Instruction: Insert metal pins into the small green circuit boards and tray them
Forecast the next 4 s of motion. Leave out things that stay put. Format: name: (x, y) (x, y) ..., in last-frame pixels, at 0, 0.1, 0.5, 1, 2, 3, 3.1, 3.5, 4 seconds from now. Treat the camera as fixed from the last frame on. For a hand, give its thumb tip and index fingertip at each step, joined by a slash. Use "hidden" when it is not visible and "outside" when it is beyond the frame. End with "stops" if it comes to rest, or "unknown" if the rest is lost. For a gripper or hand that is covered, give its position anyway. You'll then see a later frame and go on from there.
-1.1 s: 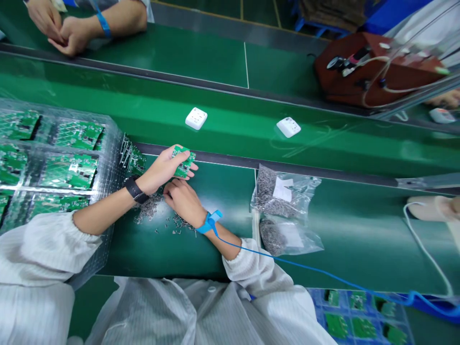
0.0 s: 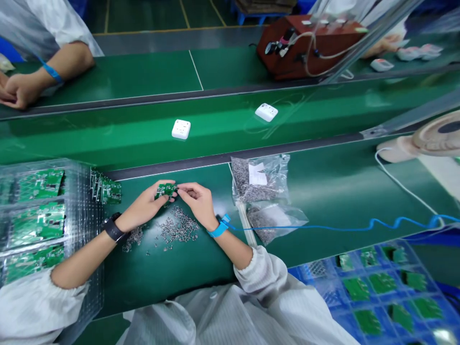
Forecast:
small green circuit board: (167, 190) (169, 192) (172, 195) (172, 199) (166, 183) (196, 177) stops
left hand: (173, 194)/(176, 184) (176, 195)/(179, 185) (180, 205)/(182, 188) (180, 206)/(183, 186) (176, 187)/(175, 177) (119, 197)/(126, 181) (119, 198)/(125, 183) (141, 193)/(147, 175) (166, 191)/(165, 176)
right hand: (179, 190)/(178, 187) (179, 190)/(182, 186) (179, 190)/(187, 190) (180, 190)/(186, 195) (174, 195)/(176, 203) (166, 209)/(169, 210) (166, 208)/(169, 210) (167, 207)/(166, 209) (171, 196)/(174, 193)

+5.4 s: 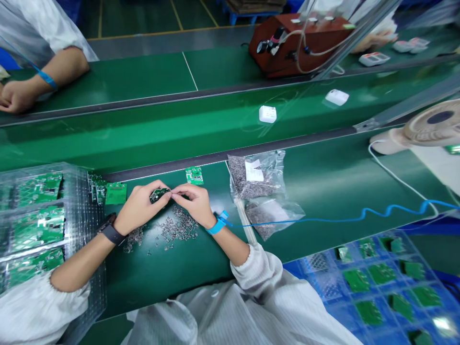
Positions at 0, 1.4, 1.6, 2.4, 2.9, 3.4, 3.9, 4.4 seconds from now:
small green circuit board: (159, 195) (163, 205) (163, 206) (139, 179) (128, 176) (131, 178) (151, 191) (164, 196)
left hand: (172, 193)/(171, 193) (169, 204)/(163, 206) (170, 204)/(162, 208) (157, 176)/(154, 179) (143, 165)/(140, 169) (144, 167)/(142, 170) (161, 188)/(158, 180) (173, 198)/(177, 185)
right hand: (172, 195)/(171, 193) (169, 203)/(180, 195) (169, 203)/(180, 196) unknown

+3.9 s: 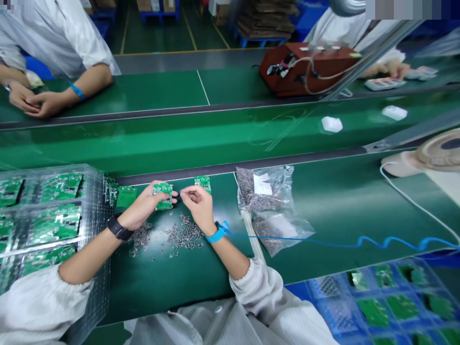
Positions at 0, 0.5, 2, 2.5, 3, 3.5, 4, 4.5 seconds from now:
small green circuit board: (163, 196) (174, 202) (176, 194) (203, 186) stops
small green circuit board: (126, 196) (126, 196) (126, 196) (132, 196) (155, 175) (160, 184) (166, 194) (165, 191)
left hand: (173, 193)/(169, 186) (183, 204)/(187, 192) (182, 199)/(184, 183) (128, 206)/(134, 187) (163, 189)/(160, 163) (164, 175)/(171, 177) (174, 187)/(170, 193) (175, 193)/(163, 191)
right hand: (182, 193)/(183, 193) (183, 195)/(186, 193) (182, 193)/(186, 184) (210, 181)/(208, 171) (167, 213)/(169, 216) (175, 201)/(175, 201) (177, 201)/(179, 198) (181, 197)/(183, 194)

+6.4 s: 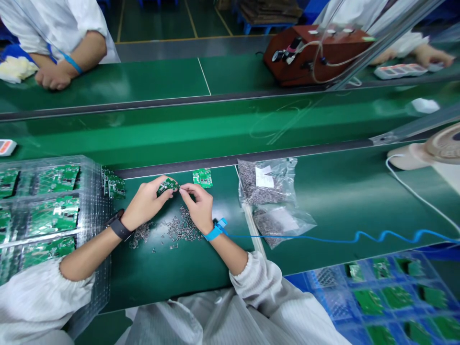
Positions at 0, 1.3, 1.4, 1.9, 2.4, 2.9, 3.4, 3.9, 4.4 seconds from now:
small green circuit board: (168, 187) (163, 178) (151, 174) (151, 174) (154, 175) (173, 185) (175, 185) (177, 190) (174, 187)
left hand: (174, 189)/(178, 185) (176, 178)/(173, 175) (167, 168)/(164, 164) (166, 170)/(163, 168) (166, 172)/(166, 168) (177, 189)/(184, 181) (180, 194)/(187, 179) (180, 197)/(186, 178) (177, 191)/(180, 180)
right hand: (182, 190)/(180, 188) (179, 191)/(180, 187) (171, 199)/(169, 199) (160, 221)/(159, 221) (164, 224)/(162, 230) (184, 182)/(188, 184) (185, 182)/(194, 188) (187, 183)/(197, 195) (185, 182)/(185, 175)

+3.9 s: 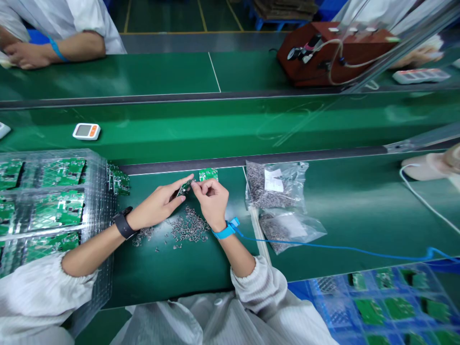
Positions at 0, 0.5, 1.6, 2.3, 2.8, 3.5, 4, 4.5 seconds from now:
small green circuit board: (184, 189) (181, 186) (197, 180) stops
small green circuit board: hidden hidden hidden (173, 198) (177, 189) (177, 193) stops
left hand: (187, 197)/(194, 177) (184, 191)/(187, 179) (129, 186)/(132, 176) (180, 209)/(186, 184) (178, 190)/(189, 189) (187, 194)/(185, 193) stops
right hand: (195, 183)/(205, 195) (192, 182)/(193, 174) (191, 205)/(186, 207) (187, 198)/(186, 201) (188, 194)/(188, 195) stops

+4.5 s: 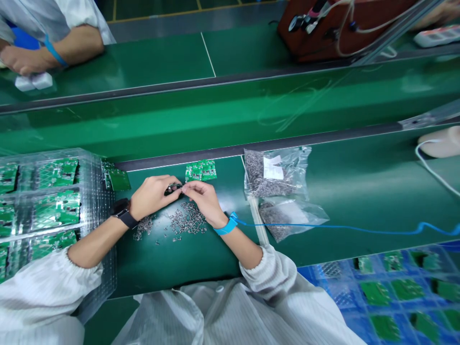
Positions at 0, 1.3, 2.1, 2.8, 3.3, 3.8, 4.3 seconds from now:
small green circuit board: (172, 188) (161, 170) (160, 170) (164, 178) (173, 181) (177, 185) (184, 182)
left hand: (182, 189)/(181, 188) (168, 170)/(168, 171) (168, 170)/(167, 175) (172, 182)/(175, 184) (175, 184)/(179, 189) (180, 190)/(191, 184) (183, 191)/(185, 169)
right hand: (182, 187)/(182, 190) (157, 219)/(158, 218) (163, 214)/(163, 217) (182, 184)/(184, 184) (182, 184)/(184, 182) (183, 186)/(192, 183) (191, 181)/(195, 180)

